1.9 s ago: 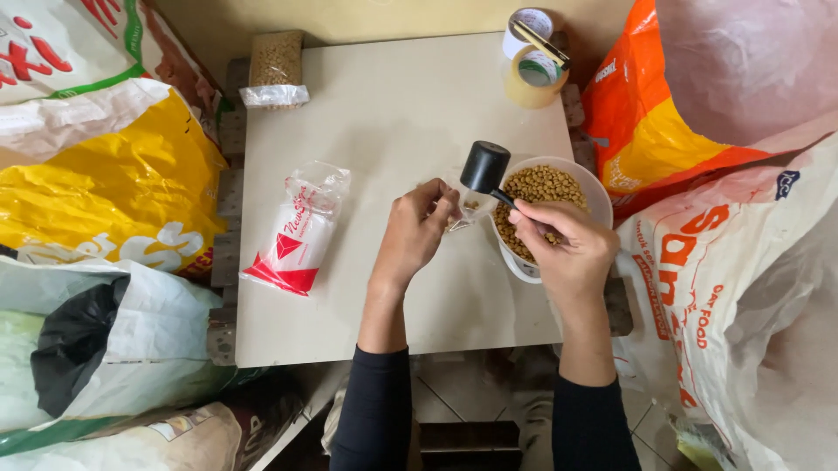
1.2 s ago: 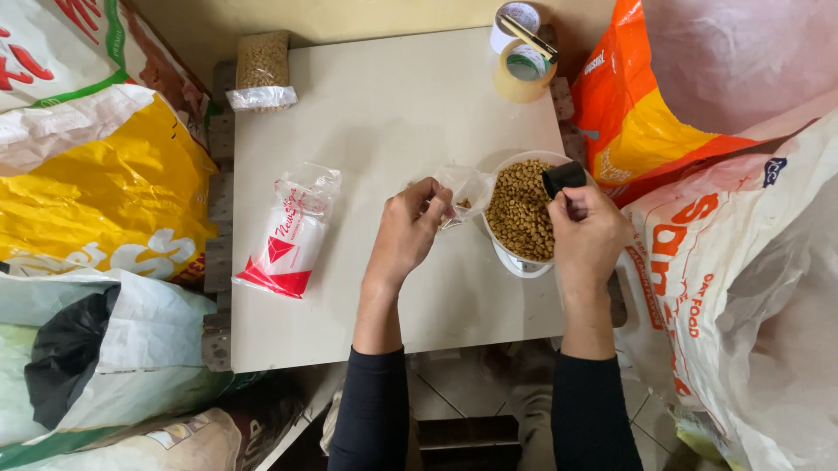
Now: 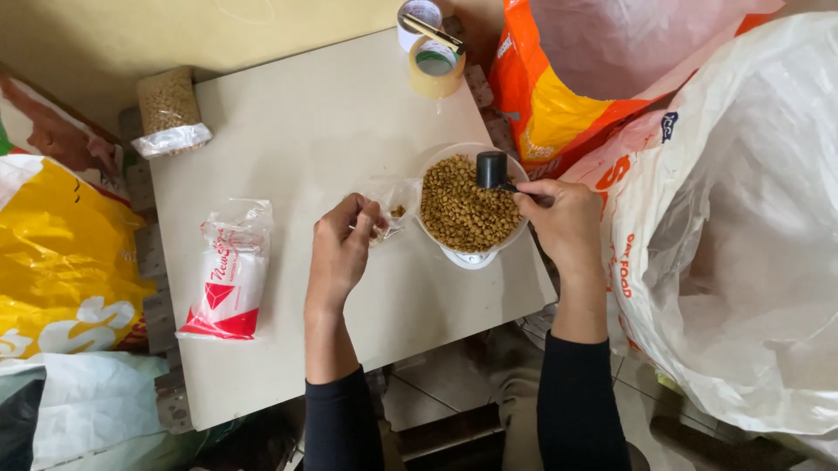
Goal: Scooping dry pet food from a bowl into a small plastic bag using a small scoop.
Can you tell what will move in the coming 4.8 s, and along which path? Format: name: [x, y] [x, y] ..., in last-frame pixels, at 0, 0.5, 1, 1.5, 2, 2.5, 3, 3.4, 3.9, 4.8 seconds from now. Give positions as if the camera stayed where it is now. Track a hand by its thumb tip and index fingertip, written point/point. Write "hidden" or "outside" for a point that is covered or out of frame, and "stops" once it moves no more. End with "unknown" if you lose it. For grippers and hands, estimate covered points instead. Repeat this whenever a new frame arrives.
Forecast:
black plastic scoop: [492, 171] [494, 171] [444, 157] [377, 178] [424, 149] [480, 158] [476, 178] stops
small clear plastic bag: [390, 207] [390, 206] [383, 208] [373, 216] [375, 207] [369, 205] [398, 214] stops
left hand: [371, 205]/[383, 227] [373, 205]/[384, 227] [368, 203]/[378, 226] [359, 206]/[370, 224] [359, 207]/[371, 225] [347, 194]/[362, 217] [381, 211]/[388, 233] [376, 209]/[385, 229] [384, 223]/[388, 237] [375, 215]/[385, 235]
right hand: [520, 200]/[520, 188] [519, 188]/[515, 179] [477, 185]/[476, 173] [424, 208]/[418, 198] [464, 187]/[462, 176] [507, 187]/[505, 174] [503, 207]/[499, 197] [469, 191]/[482, 170] [420, 202]/[405, 186] [501, 200]/[499, 192]

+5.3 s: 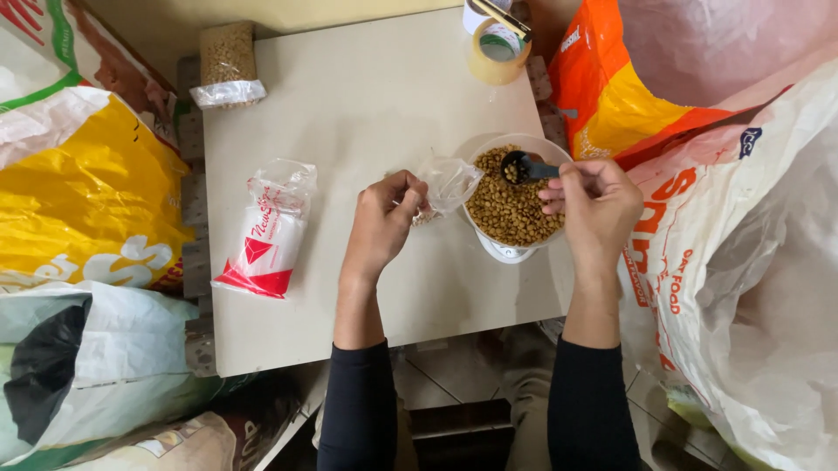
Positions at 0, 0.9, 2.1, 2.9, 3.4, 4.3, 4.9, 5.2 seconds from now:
black plastic scoop: [519, 167] [429, 157] [517, 163] [512, 169] [522, 171] [462, 146] [543, 165] [563, 177]
small clear plastic bag: [441, 188] [421, 200] [436, 188] [428, 187] [441, 184] [433, 192] [445, 194] [445, 193]
left hand: [418, 189]/[426, 209] [405, 184]/[413, 202] [407, 198]/[426, 158] [405, 207]/[427, 159] [435, 191]/[430, 174] [416, 181]/[415, 177] [419, 189]/[437, 170] [418, 186]/[438, 165]
right hand: [568, 171]/[564, 171] [476, 192]/[472, 185] [540, 198]/[536, 187] [540, 207]/[538, 195] [551, 196]/[547, 192] [496, 186]/[494, 179] [573, 194]/[573, 178] [582, 214]/[588, 199]

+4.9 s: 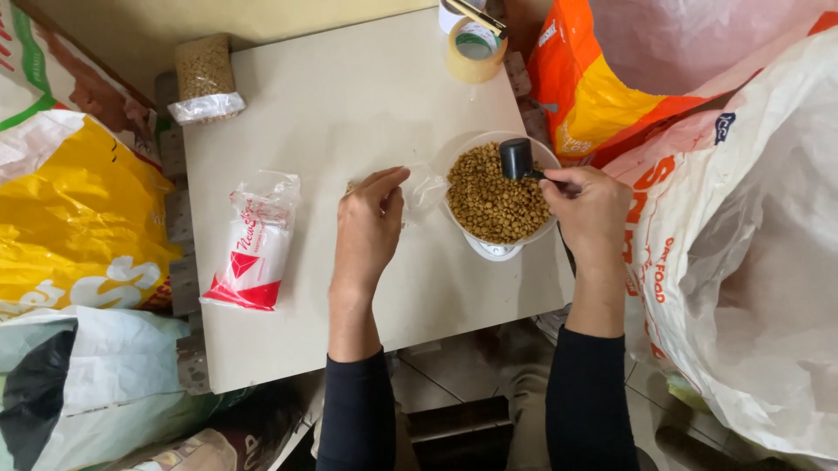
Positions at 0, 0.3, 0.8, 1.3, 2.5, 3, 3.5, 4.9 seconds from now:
black plastic scoop: [517, 160] [536, 171] [519, 175] [459, 151] [497, 159] [489, 183] [517, 178] [409, 159]
small clear plastic bag: [419, 196] [418, 195] [419, 193] [414, 196] [410, 195] [414, 196] [417, 195] [398, 202]
left hand: [393, 193]/[409, 173] [391, 190]/[410, 168] [391, 192]/[409, 174] [396, 186]/[386, 202] [386, 179]/[394, 201] [390, 182]/[398, 203] [395, 182]/[402, 203] [378, 182]/[388, 201]
right hand: [550, 186]/[548, 171] [559, 206]/[564, 191] [550, 194]/[547, 189] [489, 186]/[489, 177] [507, 181]/[507, 174] [528, 211]/[524, 200] [533, 210]/[534, 203] [455, 195]/[448, 183]

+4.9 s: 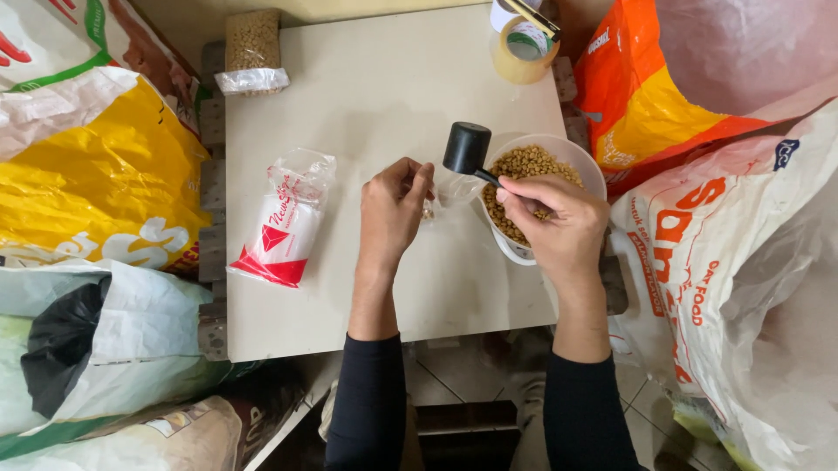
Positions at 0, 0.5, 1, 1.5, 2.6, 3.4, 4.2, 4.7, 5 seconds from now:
black plastic scoop: [466, 149] [548, 160] [582, 180] [559, 197] [461, 153] [566, 182] [546, 187] [541, 168] [511, 150]
right hand: [506, 191]/[504, 178] [573, 190]/[576, 179] [607, 211]/[609, 197] [584, 219]/[581, 209] [498, 193]/[498, 178] [582, 197]/[584, 188] [566, 211]/[565, 204] [573, 188]/[570, 182] [540, 184]/[541, 176]

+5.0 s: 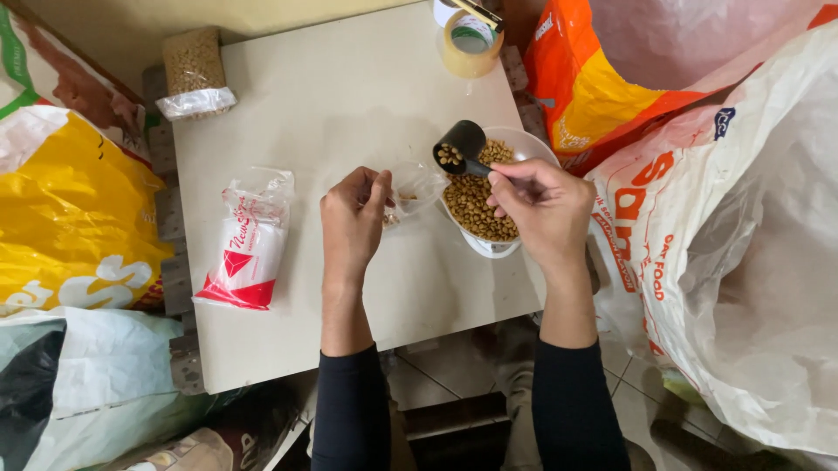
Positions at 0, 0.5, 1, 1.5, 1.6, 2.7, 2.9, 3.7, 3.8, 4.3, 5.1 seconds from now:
black plastic scoop: [461, 148] [404, 161] [502, 120] [471, 168] [471, 167] [529, 154] [526, 154] [399, 160] [402, 157] [509, 145] [476, 184]
small clear plastic bag: [409, 192] [399, 201] [407, 198] [406, 197] [406, 197] [416, 203] [414, 202] [392, 204] [393, 204] [399, 195] [400, 197]
left hand: [383, 178]/[393, 201] [377, 179]/[387, 200] [380, 181]/[388, 201] [383, 182]/[387, 199] [385, 185]/[388, 199] [394, 200]/[407, 176] [399, 191]/[388, 188] [370, 179]/[381, 200] [370, 180]/[381, 199] [374, 182]/[385, 201] [377, 184]/[387, 204]
right hand: [494, 179]/[494, 171] [448, 195]/[444, 187] [533, 153]/[534, 146] [518, 182]/[511, 165] [518, 173]/[509, 158] [549, 177]/[548, 168] [555, 167]/[555, 161] [440, 189]/[433, 181] [442, 189]/[438, 178] [532, 175]/[530, 162] [513, 210]/[510, 198]

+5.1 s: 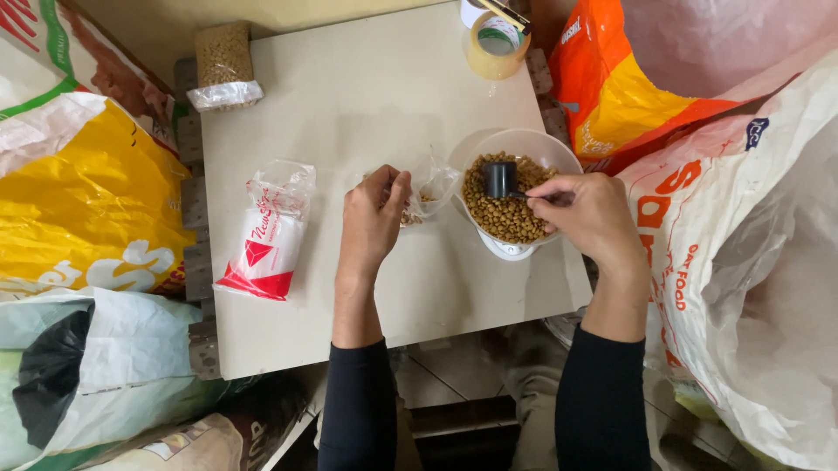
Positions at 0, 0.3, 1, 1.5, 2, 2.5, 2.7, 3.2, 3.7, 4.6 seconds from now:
black plastic scoop: [500, 182] [521, 183] [502, 158] [428, 153] [442, 143] [514, 156] [525, 160] [540, 171] [515, 183] [414, 154]
right hand: [537, 209]/[534, 197] [555, 212]/[549, 203] [540, 176]/[534, 167] [470, 188]/[465, 175] [484, 178]/[479, 165] [546, 182]/[542, 167] [554, 185]/[550, 172] [568, 201]/[562, 190] [544, 196]/[540, 187] [453, 188]/[450, 175]

